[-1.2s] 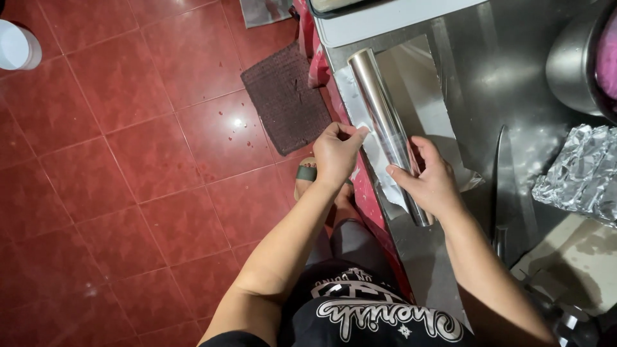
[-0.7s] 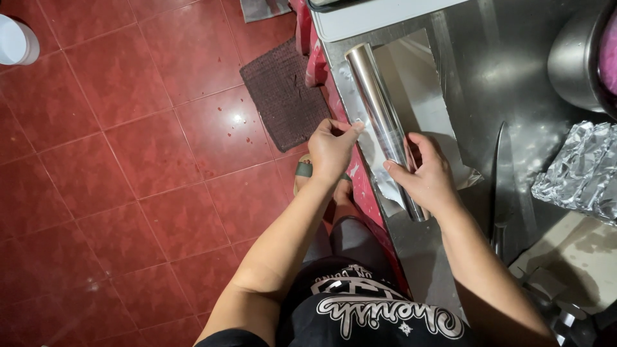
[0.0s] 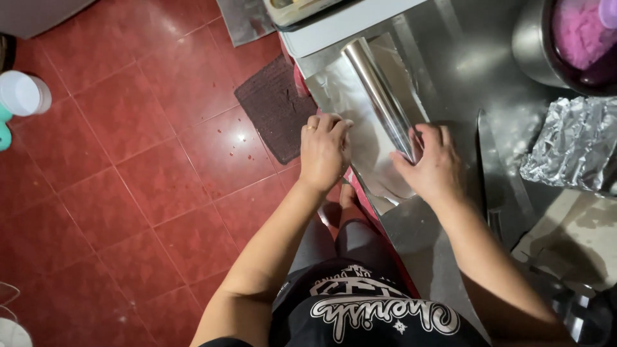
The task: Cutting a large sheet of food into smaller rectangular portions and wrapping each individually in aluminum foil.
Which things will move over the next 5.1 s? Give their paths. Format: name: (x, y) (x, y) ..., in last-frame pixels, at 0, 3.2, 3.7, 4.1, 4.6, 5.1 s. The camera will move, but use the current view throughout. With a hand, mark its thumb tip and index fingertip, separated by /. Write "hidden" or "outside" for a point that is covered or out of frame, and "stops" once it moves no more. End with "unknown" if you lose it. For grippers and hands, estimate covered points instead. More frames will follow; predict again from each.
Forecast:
aluminum foil roll: (389, 115) hidden hidden (449, 100) (451, 99) (450, 95)
large steel kitchen knife: (488, 183) (438, 118) (436, 116) stops
right hand: (396, 158)/(419, 128) (443, 153)/(442, 117) (443, 153)/(439, 116) (439, 155)/(437, 116) (441, 151)/(438, 113) (442, 148)/(437, 110)

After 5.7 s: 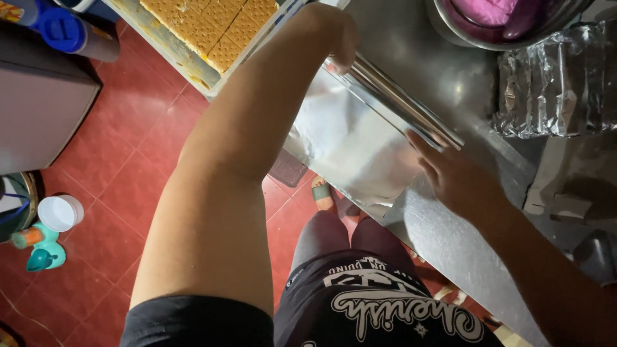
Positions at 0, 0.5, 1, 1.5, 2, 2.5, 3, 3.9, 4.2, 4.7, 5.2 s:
aluminum foil roll: (398, 97) (399, 100) (400, 99) (401, 100) (401, 100) (401, 96) (397, 103) (397, 70) (411, 73) (418, 75) (410, 77)
large steel kitchen knife: (401, 130) (418, 140) (421, 138) (424, 138) (421, 134) (418, 155) (483, 152) (480, 162) stops
left hand: (333, 70)/(336, 58) (332, 70)/(336, 58) (334, 73)/(338, 57) (335, 71)/(337, 54) (344, 68)/(336, 56) (340, 65)/(340, 57) (339, 62)/(336, 57) (370, 205)/(371, 185) (371, 203)/(373, 192) (371, 204)/(365, 203) (374, 210)/(366, 209)
right hand: (421, 161)/(412, 131) (438, 175)/(429, 147) (439, 173)/(428, 145) (441, 170)/(430, 143) (440, 172)/(430, 141) (448, 184)/(445, 167) (492, 190)/(508, 181) (438, 121)/(449, 93) (446, 118)/(449, 102) (450, 113)/(451, 96) (446, 119)/(446, 102)

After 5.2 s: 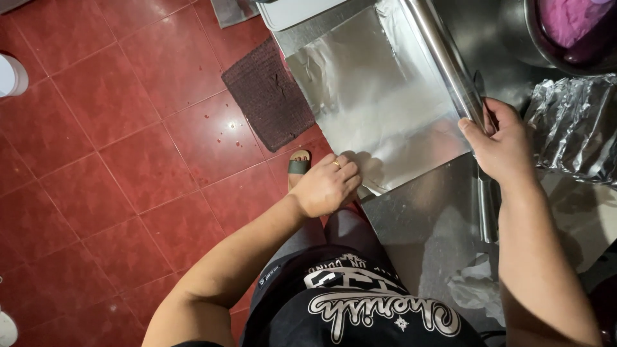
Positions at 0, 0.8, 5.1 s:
large steel kitchen knife: (483, 172) (483, 172) (439, 123)
left hand: (360, 184)/(352, 182) (369, 154)/(377, 130) unknown
right hand: (465, 122)/(471, 106) (458, 125)/(474, 106) (451, 163)/(439, 133)

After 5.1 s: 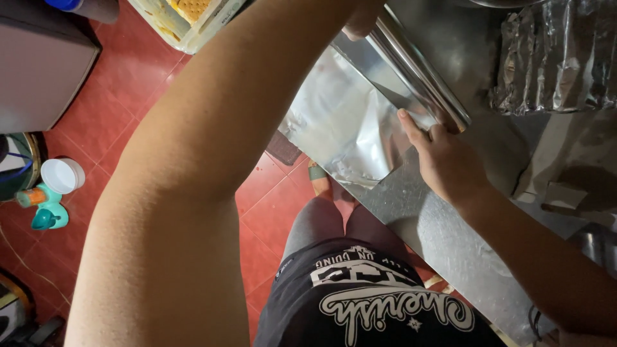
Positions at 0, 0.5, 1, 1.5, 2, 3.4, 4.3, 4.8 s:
aluminum foil roll: hidden hidden (429, 28) (395, 212) (382, 185) (330, 114) (328, 114) (326, 118)
large steel kitchen knife: (402, 104) (399, 100) (460, 138) (470, 150) (463, 131) stops
right hand: (429, 139)/(403, 115) (428, 139)/(404, 113) (466, 169)/(473, 162) (481, 182)/(502, 160) (399, 216)/(410, 160) (328, 137)/(341, 108) (333, 135)/(342, 106) (324, 136)/(339, 98)

